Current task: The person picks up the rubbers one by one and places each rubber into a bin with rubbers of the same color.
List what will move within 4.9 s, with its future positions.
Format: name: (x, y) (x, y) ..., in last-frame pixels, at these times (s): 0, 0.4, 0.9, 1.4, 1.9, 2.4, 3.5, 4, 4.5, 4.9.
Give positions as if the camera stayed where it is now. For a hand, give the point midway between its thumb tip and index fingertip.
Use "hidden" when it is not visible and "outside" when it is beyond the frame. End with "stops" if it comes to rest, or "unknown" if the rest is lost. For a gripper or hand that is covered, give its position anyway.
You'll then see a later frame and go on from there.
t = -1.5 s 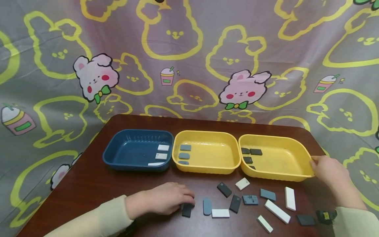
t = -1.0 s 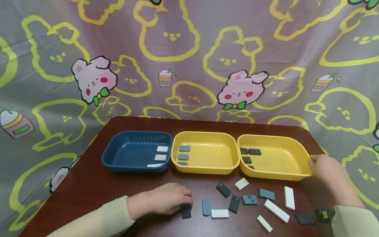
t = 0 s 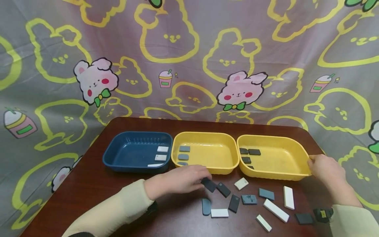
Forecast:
black rectangular rubber: (208, 184) (240, 164) (258, 140) (262, 154) (261, 160) stops
left hand: (208, 186) (238, 163) (256, 142) (258, 152) (258, 155) (258, 156) (232, 158) (207, 175) (207, 210) (207, 212)

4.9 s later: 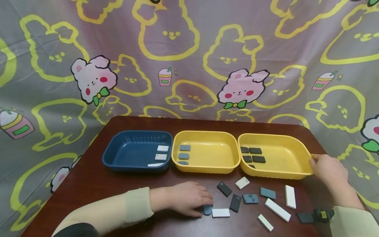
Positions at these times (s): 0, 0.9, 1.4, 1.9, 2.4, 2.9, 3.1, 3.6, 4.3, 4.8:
rounded blue-gray rubber: (207, 209) (203, 209) (200, 186) (202, 162) (202, 144) (203, 137) (201, 142) (201, 146) stops
left hand: (209, 212) (203, 210) (202, 188) (204, 166) (203, 147) (203, 140) (200, 143) stops
right hand: (314, 161) (314, 160) (279, 148) (236, 163) (233, 168) stops

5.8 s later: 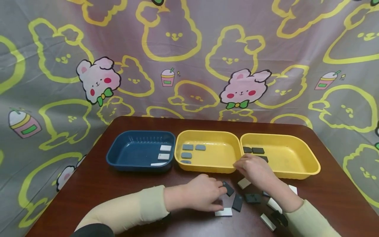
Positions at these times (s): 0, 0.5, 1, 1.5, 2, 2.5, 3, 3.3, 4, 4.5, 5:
white rectangular rubber: (223, 212) (226, 212) (221, 210) (193, 180) (162, 153) (158, 161) (159, 163) (159, 163) (158, 157) (154, 146) (152, 148)
left hand: (222, 202) (222, 215) (217, 211) (193, 183) (164, 156) (157, 162) (158, 164) (157, 164) (157, 160) (153, 148) (150, 149)

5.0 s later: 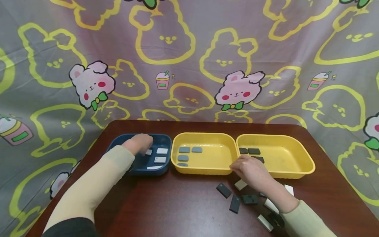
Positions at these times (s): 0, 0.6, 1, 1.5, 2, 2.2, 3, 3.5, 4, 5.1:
black rubber with a small dot: (223, 190) (223, 190) (223, 190) (223, 190) (223, 190) (223, 190) (223, 190) (226, 193) (222, 195) (225, 175)
left hand: (147, 152) (149, 150) (150, 149) (149, 147) (163, 140) (175, 146) (217, 191) (224, 194) (219, 194) (224, 176)
right hand: (232, 169) (232, 169) (231, 169) (231, 169) (231, 169) (232, 170) (232, 170) (232, 170) (232, 170) (290, 147)

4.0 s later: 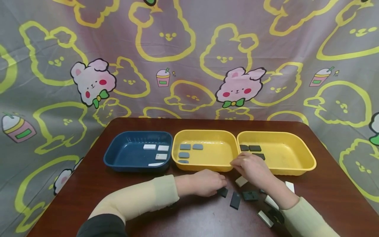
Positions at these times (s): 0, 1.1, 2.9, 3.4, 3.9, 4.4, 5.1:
black rubber with a small dot: (222, 191) (226, 171) (264, 165) stops
left hand: (220, 190) (224, 173) (262, 161) (261, 161) (259, 159) (234, 153) (184, 162)
right hand: (232, 166) (291, 143) unknown

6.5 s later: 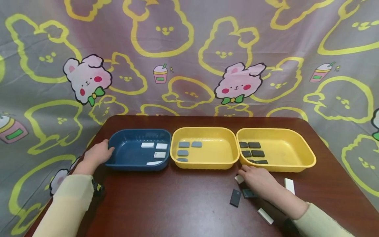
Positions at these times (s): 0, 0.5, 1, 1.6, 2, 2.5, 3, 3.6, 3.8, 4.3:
small off-white rubber: (240, 178) (238, 178) (227, 171) (184, 132) (154, 136) (141, 153) (143, 154) stops
right hand: (243, 177) (242, 177) (229, 174) (185, 137) (158, 140) (143, 150) (147, 152) (145, 153) (144, 152) (150, 136)

